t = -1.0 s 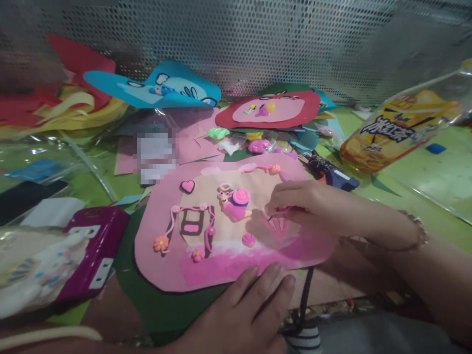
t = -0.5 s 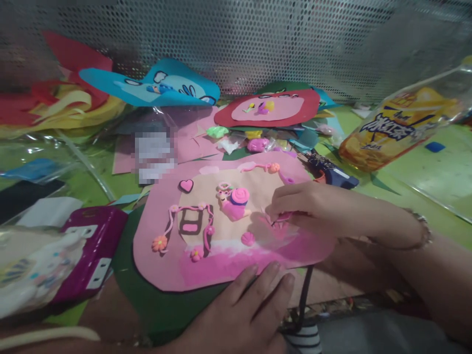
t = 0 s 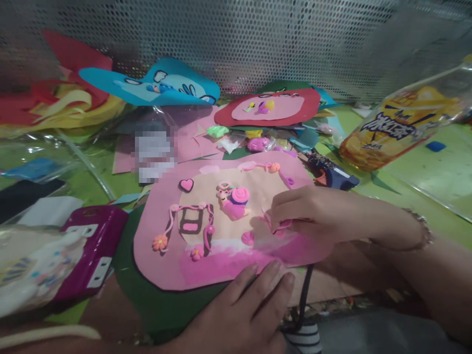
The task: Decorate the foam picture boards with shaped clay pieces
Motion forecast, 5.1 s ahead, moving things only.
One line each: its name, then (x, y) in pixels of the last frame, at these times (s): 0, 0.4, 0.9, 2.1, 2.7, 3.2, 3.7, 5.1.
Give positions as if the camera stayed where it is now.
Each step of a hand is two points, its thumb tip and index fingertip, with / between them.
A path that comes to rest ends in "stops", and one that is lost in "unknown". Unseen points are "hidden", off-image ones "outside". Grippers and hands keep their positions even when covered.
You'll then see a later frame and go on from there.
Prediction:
right hand: (284, 223)/(279, 237) (286, 224)/(279, 237) (287, 225)/(278, 237) (280, 229)/(266, 237) (279, 231)/(260, 235) (287, 216)/(260, 225) stops

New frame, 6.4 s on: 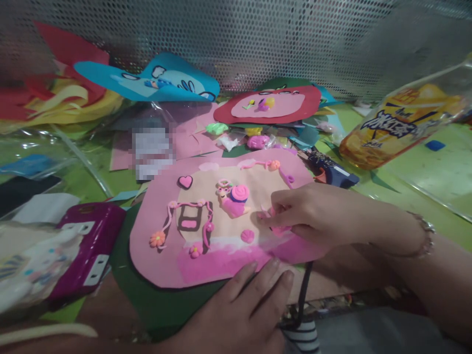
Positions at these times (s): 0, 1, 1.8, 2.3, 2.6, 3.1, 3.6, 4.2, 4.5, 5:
small clear bag of black clay: hidden hidden hidden hidden hidden hidden (250, 250) (265, 271) (268, 280) (268, 291)
pink plastic clay tool: hidden hidden hidden hidden hidden (308, 244) (310, 224) (315, 240) (321, 265) (326, 288)
left hand: (283, 332)/(284, 305) (283, 333)/(281, 311) (283, 333)/(283, 308) (281, 333)/(277, 315) (284, 330)/(287, 295) (295, 318)/(297, 295) (256, 252)/(264, 275) (272, 272)/(271, 275) (286, 278)/(281, 282) (297, 297)/(289, 286)
right hand: (283, 223)/(268, 231) (297, 225)/(287, 239) (299, 232)/(290, 245) (298, 231)/(294, 248) (301, 227)/(282, 241) (289, 250)/(273, 256) (287, 226)/(266, 231) (286, 266)/(274, 272) (290, 283)/(267, 291) (292, 298)/(276, 293)

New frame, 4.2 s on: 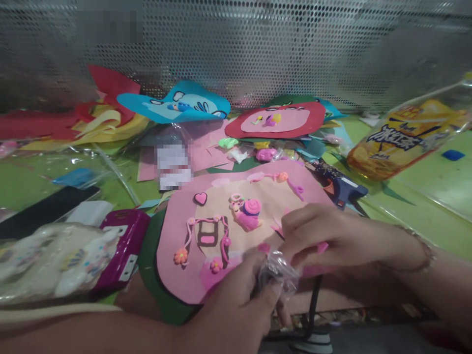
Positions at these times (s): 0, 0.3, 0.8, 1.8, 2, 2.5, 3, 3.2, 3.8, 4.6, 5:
small clear bag of black clay: (276, 275) (278, 285) (278, 295) (286, 293) (285, 293) (284, 293) (286, 291) (284, 290) (284, 290) (282, 282) (291, 298)
pink plastic clay tool: (322, 247) (328, 270) (333, 292) (331, 275) (318, 278) (310, 278) (342, 271) (318, 277) (344, 271) (340, 252) (315, 201)
left hand: (283, 277)/(281, 282) (296, 284)/(291, 288) (307, 302)/(299, 293) (304, 294)/(296, 291) (317, 300)/(304, 286) (302, 305)/(289, 275) (305, 293)/(293, 290) (315, 298)/(298, 292) (301, 283)/(295, 301) (289, 274)/(288, 307) (310, 293)/(293, 328)
right hand: (295, 270)/(284, 276) (299, 286)/(278, 293) (301, 299)/(287, 297) (296, 285)/(298, 303) (301, 279)/(314, 307) (287, 289)/(281, 300) (299, 279)/(290, 284) (290, 284)/(314, 304) (301, 276)/(293, 275) (295, 249)/(289, 253) (282, 210)/(283, 215)

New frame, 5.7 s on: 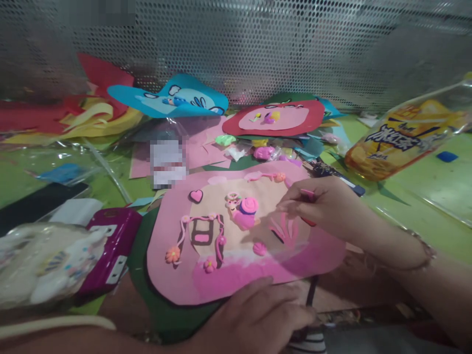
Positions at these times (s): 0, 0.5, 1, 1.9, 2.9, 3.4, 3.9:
pink plastic clay tool: (308, 195) (305, 197) (313, 200) (315, 195) (314, 195) (326, 195) (325, 189)
thin black clay strip: hidden hidden hidden (288, 203) (276, 215) (294, 207) (287, 199)
left hand: outside/(312, 320) (284, 327)/(290, 288) (288, 328)/(288, 296) (290, 329)/(290, 291) (295, 325)/(291, 282) (298, 326)/(289, 281) (298, 329)/(289, 279)
right hand: (275, 206)/(285, 216) (281, 204)/(274, 208) (278, 208)/(292, 223) (280, 200)/(291, 224) (279, 213)/(281, 218) (283, 202)/(299, 227) (282, 202)/(293, 205)

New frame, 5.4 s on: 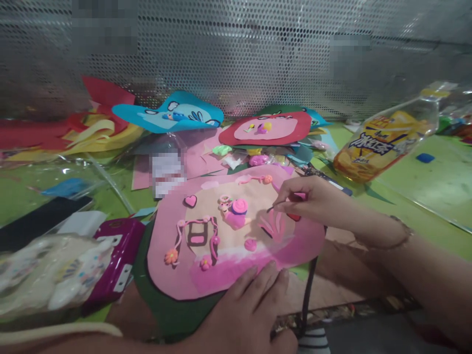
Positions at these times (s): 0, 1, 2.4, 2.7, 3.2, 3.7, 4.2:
pink plastic clay tool: (299, 196) (295, 196) (306, 191) (305, 196) (296, 198) (294, 202) (288, 205)
thin black clay strip: (271, 208) (271, 208) (286, 205) (273, 212) (276, 209) (275, 218) hidden
left hand: (288, 322)/(287, 282) (284, 325)/(280, 306) (286, 325)/(281, 304) (284, 323)/(279, 308) (282, 326)/(283, 312) (283, 326)/(281, 314) (284, 329)/(278, 321)
right hand: (273, 208)/(280, 213) (276, 204)/(277, 212) (276, 202)/(294, 223) (275, 213)/(275, 219) (272, 210)/(292, 226) (277, 220)/(278, 224) (273, 217)/(288, 228)

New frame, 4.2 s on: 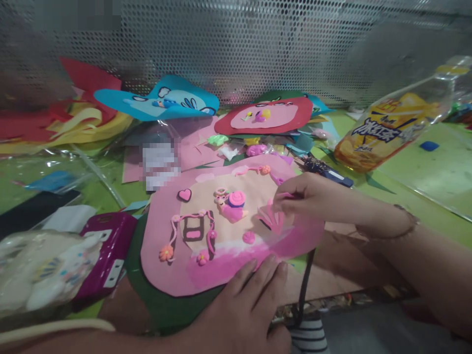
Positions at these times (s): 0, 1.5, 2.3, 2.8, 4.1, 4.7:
left hand: (280, 319)/(274, 311) (297, 339)/(300, 293) (294, 336)/(298, 293) (293, 339)/(298, 301) (291, 342)/(294, 315) (289, 343)/(285, 325)
right hand: (270, 208)/(286, 220) (271, 223)/(276, 233) (275, 219)/(279, 235) (273, 219)/(267, 230) (273, 219)/(281, 231) (276, 219)/(280, 228)

